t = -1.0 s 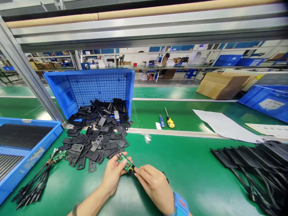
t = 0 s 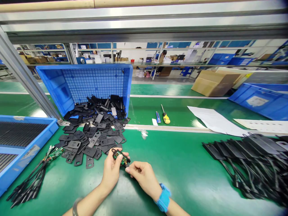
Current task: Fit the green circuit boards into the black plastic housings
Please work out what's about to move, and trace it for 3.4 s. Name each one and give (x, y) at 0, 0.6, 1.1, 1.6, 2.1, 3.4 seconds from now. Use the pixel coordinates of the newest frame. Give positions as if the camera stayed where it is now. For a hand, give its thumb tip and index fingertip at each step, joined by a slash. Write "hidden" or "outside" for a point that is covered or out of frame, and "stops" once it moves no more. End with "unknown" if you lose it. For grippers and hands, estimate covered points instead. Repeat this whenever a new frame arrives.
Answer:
green circuit board with black cables: (122, 159) (122, 160) (123, 159) (127, 167) (127, 165) (123, 154)
black plastic housing base: (121, 158) (121, 159) (122, 157) (126, 164) (126, 163) (123, 152)
left hand: (122, 154)/(121, 150) (123, 156)/(122, 152) (125, 155)/(123, 150) (132, 164)/(133, 159) (135, 164)/(133, 163) (130, 158)/(127, 153)
right hand: (125, 167)/(129, 175) (126, 167)/(133, 175) (126, 169)/(134, 175) (129, 161)/(127, 162) (126, 160)/(128, 158) (135, 136)/(135, 136)

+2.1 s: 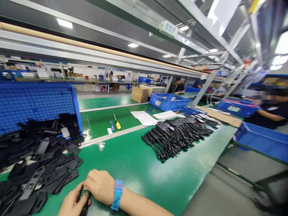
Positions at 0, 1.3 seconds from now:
green circuit board with black cables: (85, 197) (78, 186)
black plastic housing base: (83, 196) (78, 183)
left hand: (92, 190)/(92, 189) (85, 187)/(84, 182)
right hand: (84, 191)/(87, 187) (92, 157)/(92, 156)

